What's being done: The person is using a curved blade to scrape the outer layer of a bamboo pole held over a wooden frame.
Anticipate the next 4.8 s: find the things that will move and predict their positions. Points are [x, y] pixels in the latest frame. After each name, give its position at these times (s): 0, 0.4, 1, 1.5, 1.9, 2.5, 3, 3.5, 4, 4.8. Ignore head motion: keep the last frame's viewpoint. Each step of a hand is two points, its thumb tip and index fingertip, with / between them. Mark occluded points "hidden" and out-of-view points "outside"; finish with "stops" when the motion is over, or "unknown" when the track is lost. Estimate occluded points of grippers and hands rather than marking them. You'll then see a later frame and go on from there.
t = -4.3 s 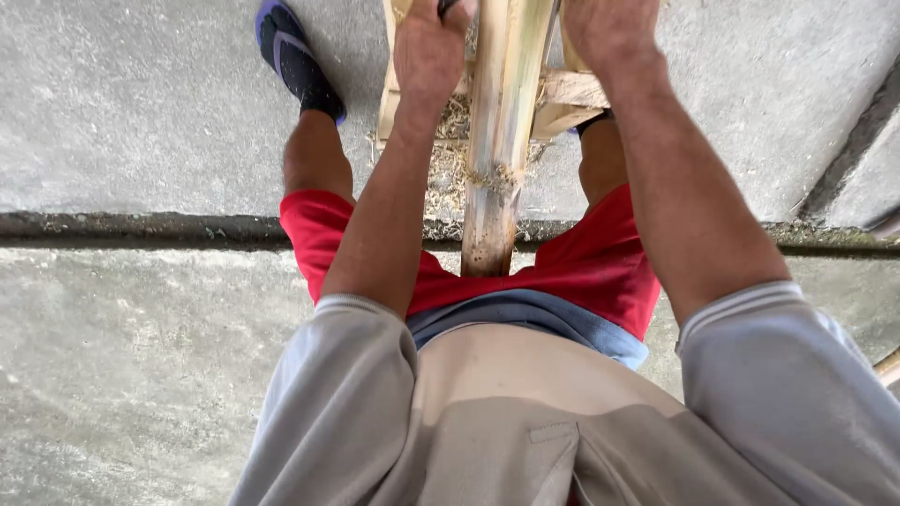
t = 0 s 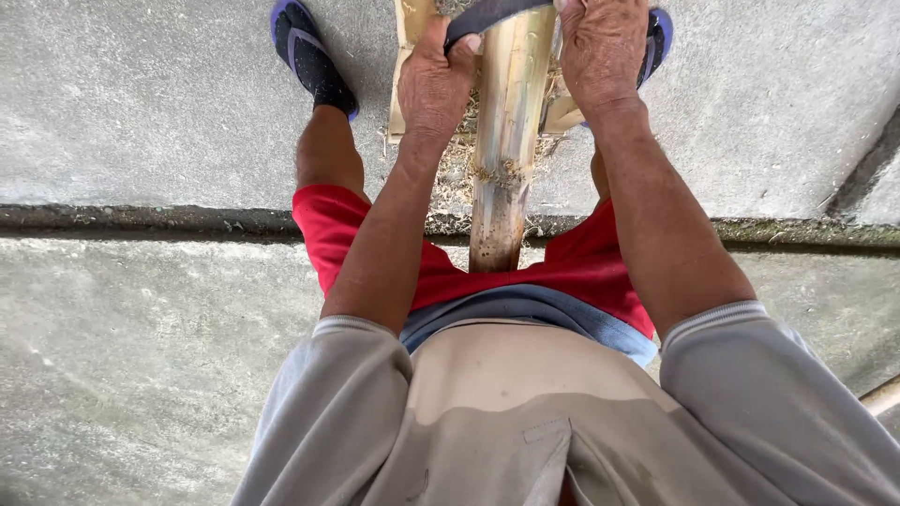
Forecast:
curved metal blade: [489, 13] [497, 69] [472, 15] [484, 67] [491, 52] [480, 31] [492, 55] [495, 51] [490, 66] [482, 145]
left hand: [468, 36]/[455, 20] [462, 94]/[450, 97] [455, 39]/[449, 36] [453, 104]/[436, 92] [454, 75]/[443, 73] [443, 70]/[443, 65] [451, 83]/[442, 71] [449, 84]/[444, 74] [461, 91]/[449, 86] [454, 162]/[441, 152]

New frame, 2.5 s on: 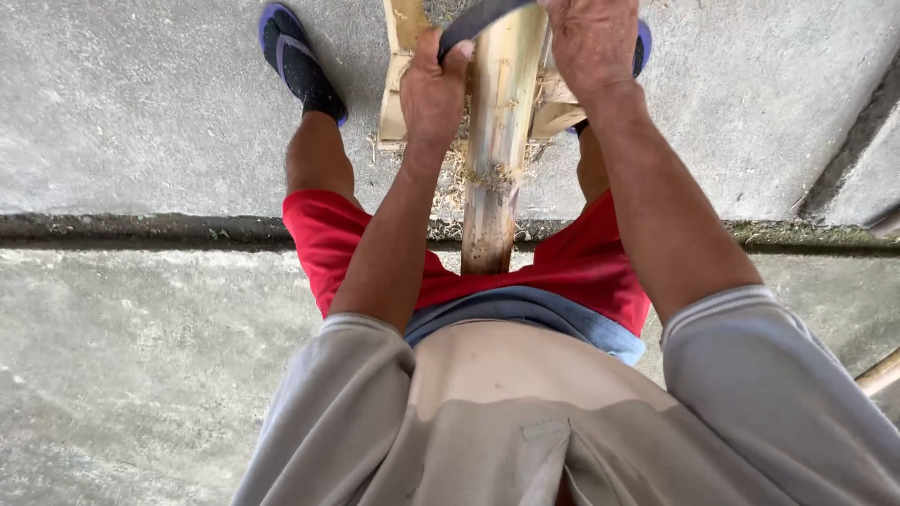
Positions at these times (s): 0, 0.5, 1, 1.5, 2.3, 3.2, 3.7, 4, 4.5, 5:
curved metal blade: [489, 11] [500, 37] [503, 32] [499, 45] [490, 127] outside outside outside outside outside
left hand: [452, 50]/[452, 47] [462, 61]/[451, 51] [458, 66]/[452, 56] [470, 70]/[458, 67] [462, 143]/[449, 134] outside outside outside outside outside

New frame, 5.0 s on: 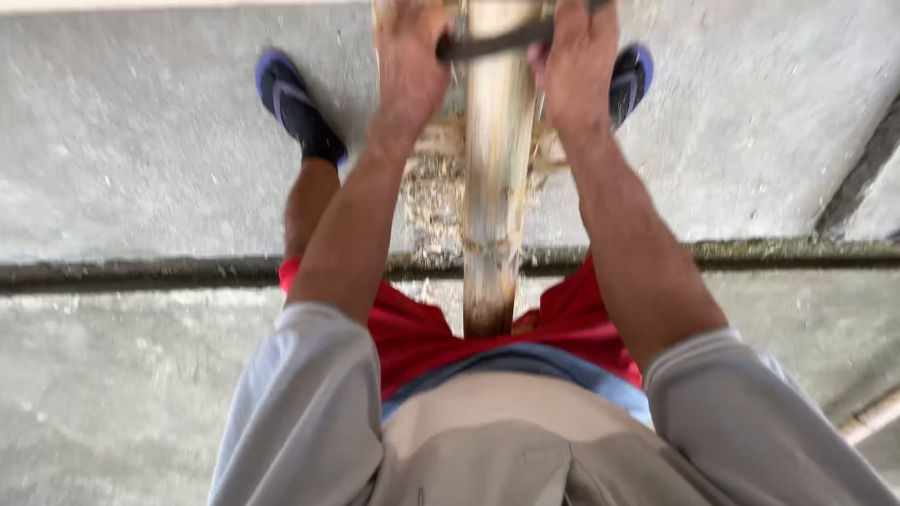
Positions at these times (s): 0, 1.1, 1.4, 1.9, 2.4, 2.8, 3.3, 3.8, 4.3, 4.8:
curved metal blade: [506, 41] [519, 24] [517, 13] [514, 28] outside [412, 40] [433, 64] [487, 131] [470, 202] [456, 209]
short thick bamboo pole: [496, 164] [496, 164] [496, 164] [496, 164] [496, 164] [491, 153] [476, 159] [478, 177] [477, 206] [477, 206]
left hand: [444, 45]/[445, 48] [448, 0]/[442, 10] outside outside/[442, 6] outside [418, 70]/[426, 71] [429, 68]/[432, 46] [437, 150]/[437, 151] [435, 232]/[426, 232] [425, 244]/[423, 244]
right hand: [554, 32]/[549, 33] outside outside outside outside [457, 179]/[533, 128] [439, 195]/[522, 150] [452, 201]/[513, 157] [512, 250]/[509, 241] [520, 272]/[520, 253]

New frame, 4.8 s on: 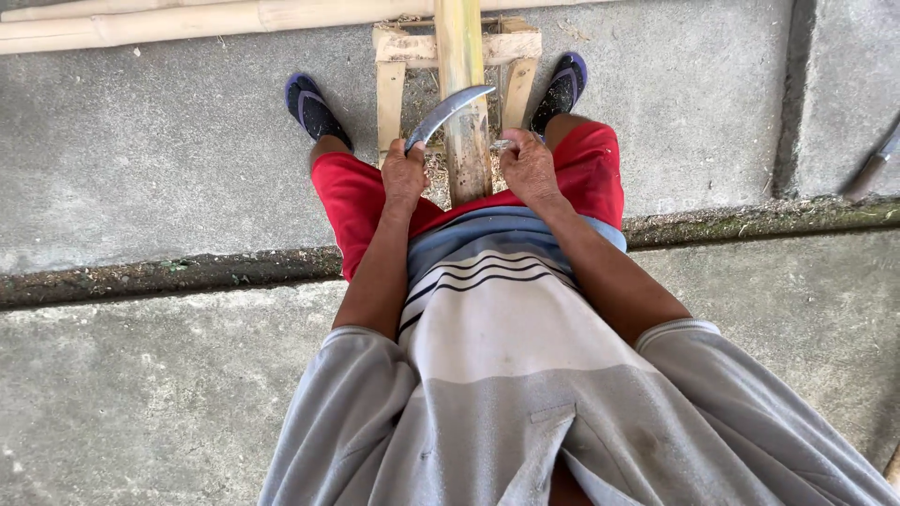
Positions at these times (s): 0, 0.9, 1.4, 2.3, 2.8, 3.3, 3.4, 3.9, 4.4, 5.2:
curved metal blade: [447, 108] [421, 84] [431, 61] [428, 70] [456, 78] [462, 86] [440, 75] [463, 92] [465, 121] [473, 90]
short thick bamboo pole: [463, 82] [459, 73] [466, 77] [472, 103] stops
left hand: [424, 146]/[422, 152] [410, 133]/[410, 132] [416, 104]/[419, 114] [418, 81]/[420, 85] [428, 112]/[426, 126] [435, 105]/[427, 112] [433, 97]/[428, 103] [441, 116]/[432, 124] [440, 134]/[432, 147] [446, 112]/[438, 118]
right hand: [507, 152]/[505, 135] [484, 163]/[493, 135] [471, 123]/[497, 84] [528, 48]/[530, 53] [493, 55]/[497, 48] [506, 60]/[514, 61] [506, 47]/[513, 53] [504, 82]/[508, 70] [509, 103]/[511, 97] [515, 87]/[518, 86]

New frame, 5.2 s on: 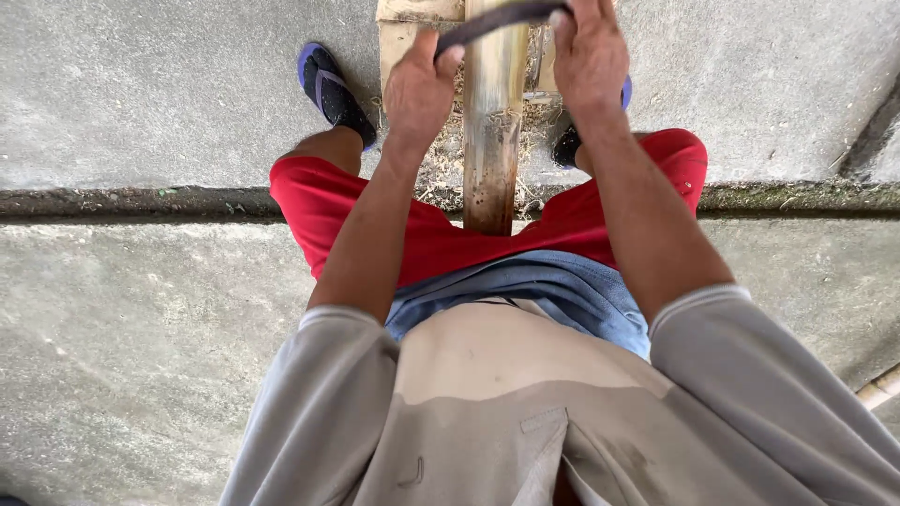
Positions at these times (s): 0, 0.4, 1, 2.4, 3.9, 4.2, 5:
curved metal blade: [498, 18] [466, 29] [497, 114] [509, 64] [501, 98] [493, 77] [463, 60]
short thick bamboo pole: [492, 87] [492, 87] [492, 87] [492, 87] [527, 136] [529, 129] [533, 125]
left hand: [456, 54]/[444, 59] [443, 61]/[431, 67] [451, 127]/[438, 129] [458, 109]/[454, 108] [451, 105]/[447, 108] [451, 99]/[445, 102] [462, 99]/[459, 94]
right hand: [559, 19]/[564, 15] [544, 57]/[576, 27] [611, 213]/[623, 193] [644, 242]/[653, 230] [460, 200]/[511, 178] stops

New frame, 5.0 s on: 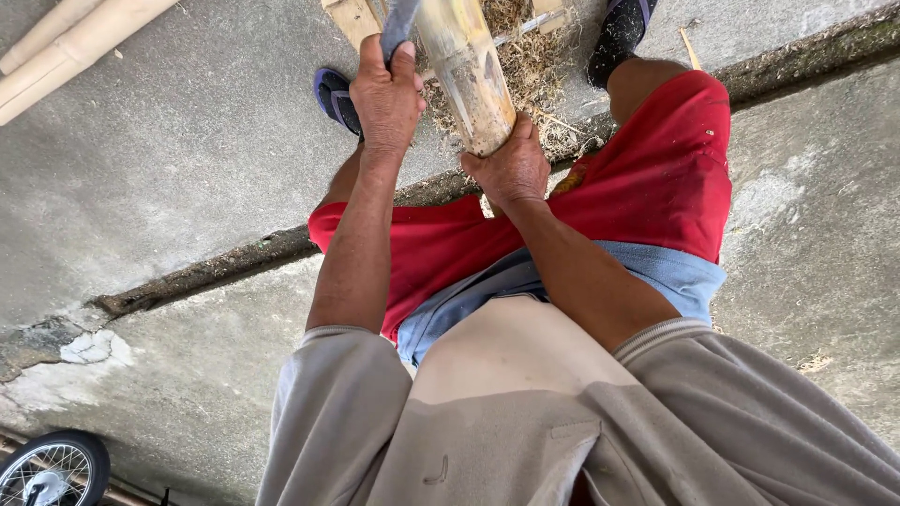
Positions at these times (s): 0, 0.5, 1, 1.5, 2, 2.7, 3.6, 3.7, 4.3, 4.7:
curved metal blade: [402, 17] [411, 11] [400, 13] [397, 18] [436, 19] [393, 16] [474, 22] [404, 20] [501, 47] [457, 25]
left hand: [419, 60]/[415, 55] [427, 62]/[422, 64] [429, 57]/[422, 59] [423, 59]/[416, 62] [431, 63]/[417, 63] [422, 57]/[412, 59] [430, 62]/[423, 69] [432, 66]/[425, 71] [443, 80]/[435, 84] [446, 73]/[441, 81]

